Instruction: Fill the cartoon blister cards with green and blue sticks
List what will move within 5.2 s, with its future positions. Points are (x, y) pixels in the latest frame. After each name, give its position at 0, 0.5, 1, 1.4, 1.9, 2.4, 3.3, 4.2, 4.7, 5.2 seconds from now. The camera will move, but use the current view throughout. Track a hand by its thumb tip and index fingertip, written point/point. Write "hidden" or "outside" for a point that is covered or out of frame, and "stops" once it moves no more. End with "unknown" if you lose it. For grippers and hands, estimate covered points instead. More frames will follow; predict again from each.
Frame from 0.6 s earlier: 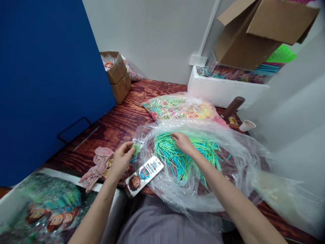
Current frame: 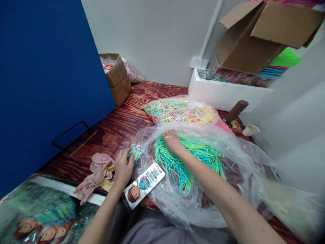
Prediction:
cartoon blister card: (134, 155) (133, 162) stops
bunch of green and blue sticks: hidden hidden hidden hidden (185, 164) (195, 168) (181, 183) (182, 186) (184, 187) (184, 188)
left hand: (133, 154)/(133, 149) (131, 156)/(132, 152) (139, 158)/(142, 155) (148, 159)/(149, 156) (183, 141)/(185, 134) (181, 140)/(182, 133) (162, 177)/(163, 167) (146, 171)/(148, 171) (146, 171)/(148, 170) (144, 170)/(146, 170)

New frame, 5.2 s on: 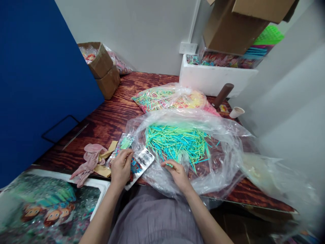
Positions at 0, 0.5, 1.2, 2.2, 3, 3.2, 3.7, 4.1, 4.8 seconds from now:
cartoon blister card: (134, 166) (134, 166) (140, 168) (136, 174) (149, 179) (148, 178) (146, 181) (147, 180) (130, 171)
bunch of green and blue sticks: (170, 165) (169, 166) (169, 165) (176, 154) (158, 162) (156, 162) (153, 168) (154, 169) (130, 162)
left hand: (132, 153)/(134, 153) (132, 155)/(135, 155) (140, 160)/(144, 160) (141, 165)/(145, 166) (153, 168)/(156, 168) (150, 167)/(152, 165) (150, 169)/(151, 167) (150, 170)/(151, 168) (128, 163)/(126, 160)
right hand: (165, 165)/(161, 166) (165, 165)/(161, 166) (165, 165)/(161, 167) (172, 149)/(173, 150) (161, 156)/(155, 153) (164, 155)/(158, 148) (157, 168)/(153, 163) (157, 168)/(153, 164) unknown

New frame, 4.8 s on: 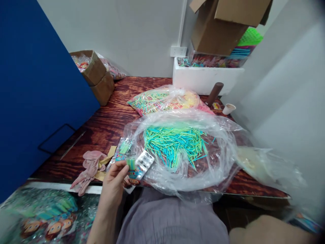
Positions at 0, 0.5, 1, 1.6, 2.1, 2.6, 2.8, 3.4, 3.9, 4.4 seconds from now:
cartoon blister card: (132, 172) (121, 155) (123, 149) (120, 153) stops
bunch of green and blue sticks: (131, 165) (123, 147) stops
bunch of green and blue sticks: hidden hidden hidden hidden hidden (168, 151) (167, 154) (169, 159) (170, 164) (170, 165)
left hand: (129, 166)/(126, 163) (118, 150)/(116, 149) (124, 148)/(124, 147) (120, 152)/(120, 149) (115, 159)/(116, 156) (135, 157)/(138, 154) (150, 156)/(153, 153) (172, 173)/(172, 156) (143, 163)/(139, 156) (139, 156)/(138, 161)

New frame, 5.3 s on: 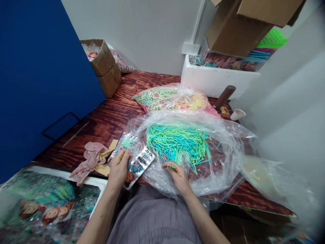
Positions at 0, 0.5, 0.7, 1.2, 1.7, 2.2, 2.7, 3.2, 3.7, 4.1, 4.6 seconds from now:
cartoon blister card: (143, 174) (145, 181) (147, 185) (143, 184) (137, 182) (120, 159) (122, 141) (121, 148) stops
bunch of green and blue sticks: (171, 166) (179, 146) (168, 144) (159, 159) (149, 171) (128, 151) (128, 143) stops
bunch of green and blue sticks: hidden hidden hidden hidden hidden hidden hidden hidden hidden (170, 131) (168, 144)
right hand: (167, 167)/(163, 167) (178, 142)/(177, 142) (174, 136)/(171, 138) (159, 158)/(157, 150) (155, 166)/(150, 167) (164, 143)/(160, 144) (156, 128)/(157, 128) (153, 128)/(153, 128) (156, 127)/(157, 128) (169, 133)/(169, 136) (161, 163)/(160, 165)

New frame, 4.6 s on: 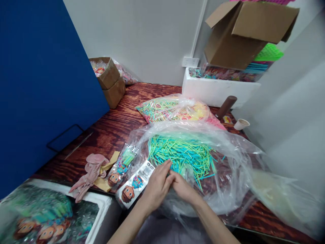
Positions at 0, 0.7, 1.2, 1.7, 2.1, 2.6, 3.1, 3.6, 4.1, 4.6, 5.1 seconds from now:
bunch of green and blue sticks: (170, 157) (168, 179) (169, 179) (169, 176) (171, 179) (169, 181) (168, 180) (185, 185) outside outside (195, 183)
left hand: (170, 175)/(172, 162) (144, 175)/(142, 166) (140, 169)/(142, 171) (164, 181)/(173, 174) (166, 182)/(175, 180) (166, 184)/(174, 181) (161, 181)/(166, 185) (162, 177)/(163, 181) unknown
right hand: (163, 178)/(162, 181) (164, 179)/(160, 180) (165, 179)/(160, 178) (170, 184)/(167, 165) (175, 187)/(170, 165) (173, 184)/(172, 168) (173, 185)/(168, 167) (179, 183)/(176, 184) outside outside/(323, 206) (191, 176)/(189, 176)

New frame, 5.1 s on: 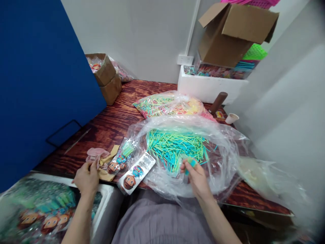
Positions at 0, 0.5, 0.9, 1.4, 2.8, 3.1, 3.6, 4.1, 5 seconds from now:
cartoon blister card: (137, 173) (137, 173) (141, 167) (139, 167) (139, 173) (144, 173) (144, 174) (145, 176) (156, 186)
bunch of green and blue sticks: (189, 166) (167, 162) (167, 164) (168, 164) (185, 151) (176, 145) (175, 138) (177, 141) (168, 149)
left hand: (95, 161)/(94, 163) (140, 165)/(139, 160) (140, 160)/(141, 161) (138, 158)/(141, 159) (139, 163)/(141, 164) (144, 162)/(146, 163) (146, 164)/(147, 166) (148, 165)/(149, 168) (159, 173)/(160, 174)
right hand: (186, 160)/(184, 161) (163, 163)/(161, 165) (164, 164)/(161, 166) (165, 164)/(160, 164) (181, 147)/(180, 147) (174, 145)/(176, 148) (174, 140)/(172, 142) (179, 145)/(175, 146) (167, 144)/(166, 144)

